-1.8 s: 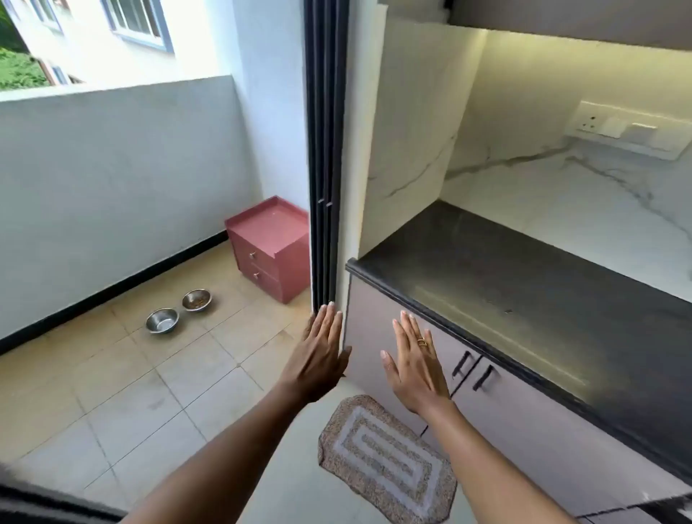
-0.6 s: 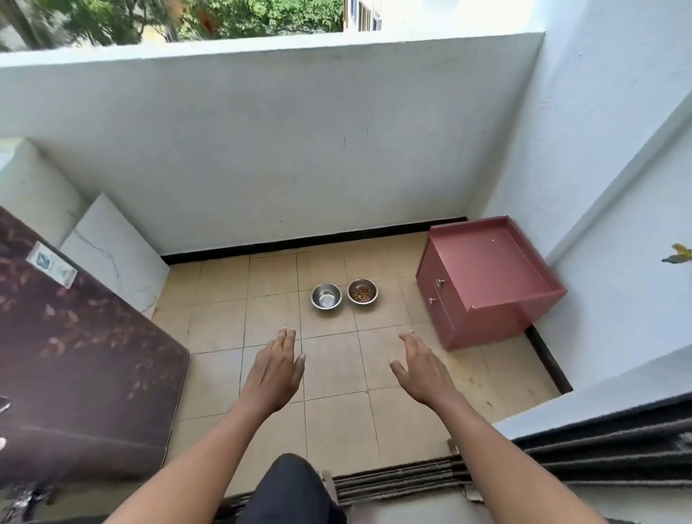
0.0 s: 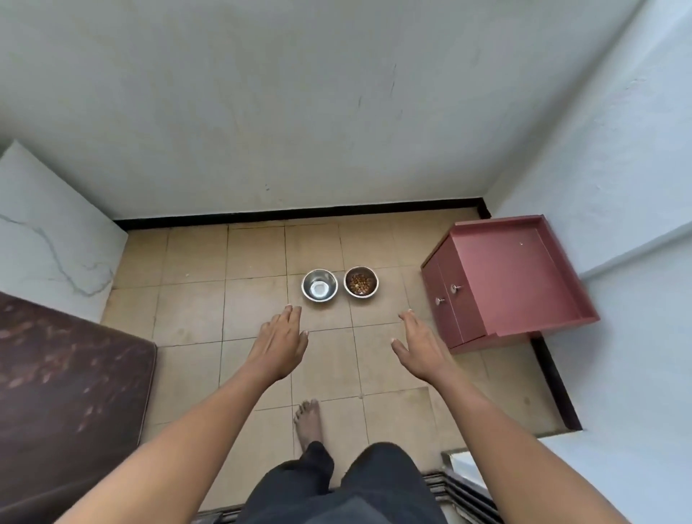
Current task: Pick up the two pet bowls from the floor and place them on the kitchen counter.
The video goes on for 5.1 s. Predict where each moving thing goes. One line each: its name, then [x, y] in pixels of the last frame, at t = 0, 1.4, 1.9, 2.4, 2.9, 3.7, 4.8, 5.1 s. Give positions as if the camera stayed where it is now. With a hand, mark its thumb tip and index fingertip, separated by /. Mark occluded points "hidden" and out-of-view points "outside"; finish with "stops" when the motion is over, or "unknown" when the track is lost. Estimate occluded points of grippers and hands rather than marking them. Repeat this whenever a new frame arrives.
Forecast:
steel water bowl: [319, 285] [320, 283] [323, 274] [337, 229] [339, 219] [394, 299] outside outside
steel food bowl with kibble: [361, 282] hidden [366, 275] [388, 236] [412, 237] [483, 397] outside outside
left hand: [304, 330]/[295, 308] [307, 287]/[303, 288] [306, 282]/[307, 281] [314, 233]/[317, 234] [314, 217]/[315, 223] [365, 275]/[361, 286] outside outside

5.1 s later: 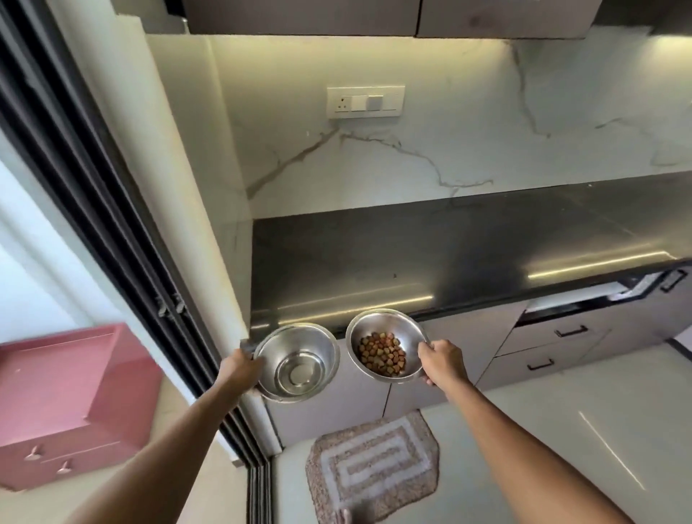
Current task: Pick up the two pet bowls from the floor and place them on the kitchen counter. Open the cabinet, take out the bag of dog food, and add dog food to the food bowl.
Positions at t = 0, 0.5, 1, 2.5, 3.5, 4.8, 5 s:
steel water bowl: [295, 362] [348, 296] [360, 272] [374, 261] stops
steel food bowl with kibble: [386, 345] [430, 281] [446, 256] [442, 243] stops
brown cabinet door with task sheet: [506, 17] [506, 17] [506, 17] [506, 17] outside outside outside
left hand: [259, 363]/[263, 373] [322, 284]/[324, 291] [344, 260]/[345, 269] [385, 208]/[374, 208] [389, 65]/[407, 3] [627, 72]/outside [682, 93]/outside
right hand: [423, 347]/[420, 362] [464, 284]/[458, 293] [477, 255]/[474, 263] [456, 202]/[461, 186] [445, 17]/outside outside outside

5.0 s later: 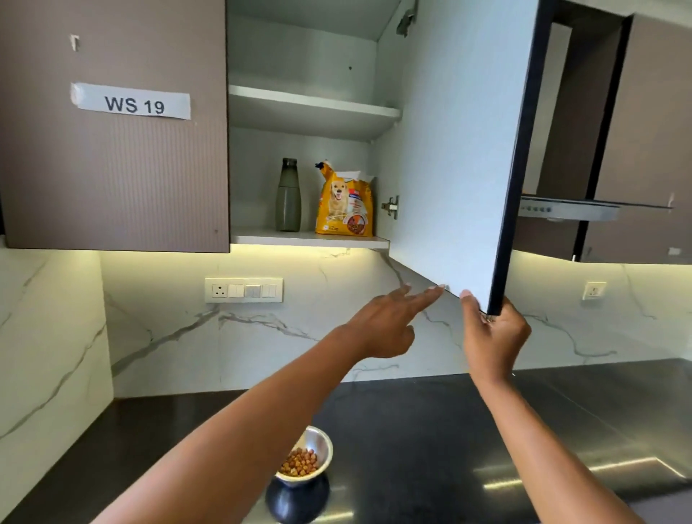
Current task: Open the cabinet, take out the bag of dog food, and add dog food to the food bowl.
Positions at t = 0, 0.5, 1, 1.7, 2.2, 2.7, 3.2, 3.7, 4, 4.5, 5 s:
brown cabinet door with task sheet: [465, 151] [438, 187] [438, 187] [438, 187] [438, 187] [438, 187] [438, 187] [438, 187] [438, 187] [438, 187] hidden
yellow dog food bag: [345, 204] [345, 204] [345, 204] [342, 205] [342, 205] [337, 203] [293, 273] [235, 417] [227, 431] [240, 434] [237, 452]
left hand: [407, 324]/[442, 282] [364, 307]/[372, 270] [306, 226]/[306, 214] [327, 196]/[319, 203] [328, 198]/[321, 205] [325, 200]/[318, 204] [274, 276]/[263, 263] [218, 415]/[214, 397] [205, 437]/[203, 417] [227, 437]/[222, 417] [239, 443]/[227, 436]
right hand: [467, 295]/[467, 297] [448, 315]/[453, 307] [350, 221]/[356, 215] [357, 203]/[362, 207] [365, 207]/[363, 208] [367, 197]/[368, 203] [334, 262]/[331, 270] [280, 394]/[276, 399] [239, 422]/[251, 407] [254, 433]/[254, 414] [260, 437]/[252, 438]

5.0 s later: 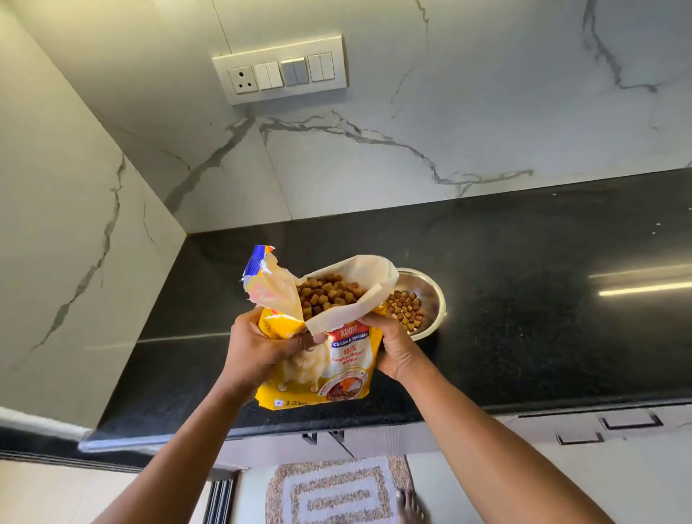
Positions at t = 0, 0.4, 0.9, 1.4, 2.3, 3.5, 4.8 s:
yellow dog food bag: [321, 335] [325, 337] [334, 338] [330, 334] [331, 332] [333, 326] [323, 333]
left hand: [320, 339]/[303, 317] [328, 339]/[313, 318] [345, 327]/[335, 303] [345, 318]/[334, 298] [354, 313]/[342, 298] [358, 303]/[345, 290] [348, 308]/[339, 290]
right hand: [349, 320]/[338, 302] [355, 323]/[342, 311] [365, 330]/[348, 320] [363, 324]/[347, 317] [371, 324]/[350, 314] [372, 317]/[347, 312] [363, 320]/[339, 316]

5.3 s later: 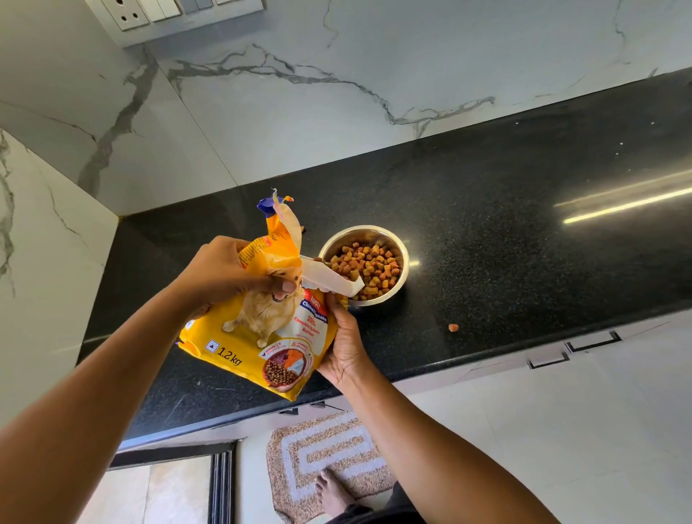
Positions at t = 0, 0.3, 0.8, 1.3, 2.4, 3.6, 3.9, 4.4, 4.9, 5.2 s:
yellow dog food bag: [268, 317] [269, 318] [268, 318] [268, 323] [276, 327] [321, 347] [323, 344] [329, 342] [289, 282] [208, 105]
left hand: [289, 283]/[278, 266] [291, 283]/[280, 270] [291, 281]/[281, 266] [285, 288]/[278, 269] [278, 295]/[273, 276] [272, 359]/[271, 335] [288, 380]/[276, 345] [295, 378]/[283, 358] [239, 304]/[225, 291] [128, 129]/[104, 130]
right hand: [326, 296]/[298, 294] [328, 296]/[302, 298] [327, 296]/[296, 296] [323, 298]/[295, 299] [333, 292]/[309, 293] [379, 333]/[365, 320] [369, 347]/[366, 318] [356, 376]/[371, 334] [335, 291]/[356, 263] [284, 78]/[310, 61]

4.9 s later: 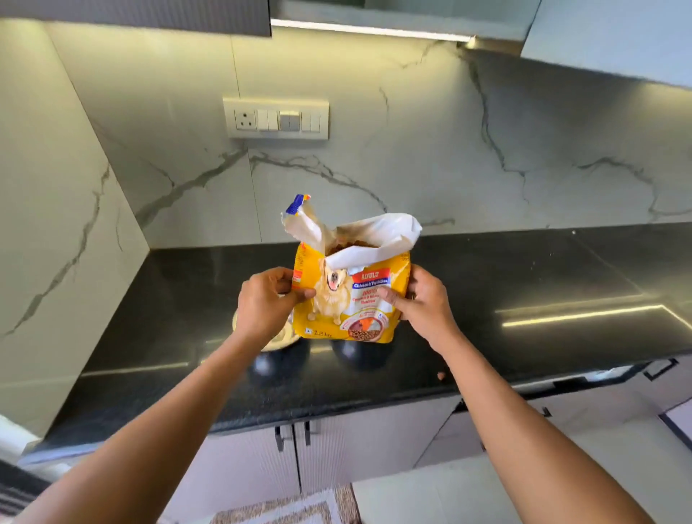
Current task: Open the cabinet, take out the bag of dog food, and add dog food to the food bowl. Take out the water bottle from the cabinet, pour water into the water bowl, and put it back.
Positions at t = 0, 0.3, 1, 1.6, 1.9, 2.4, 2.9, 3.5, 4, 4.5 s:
yellow dog food bag: [350, 281] [366, 175] outside outside outside outside outside outside hidden hidden
reddish kibble piece: [441, 376] [441, 376] [441, 376] [441, 376] [441, 376] [441, 376] [441, 376] [441, 376] [411, 335] [382, 295]
left hand: [314, 291]/[304, 282] [321, 177]/[303, 175] outside outside outside outside outside [373, 199]/[373, 188] [334, 309]/[335, 303] [310, 259]/[308, 258]
right hand: [378, 289]/[389, 278] [402, 172]/[412, 169] outside outside outside outside outside [420, 202]/[423, 196] [427, 375]/[443, 364] [381, 298]/[383, 291]

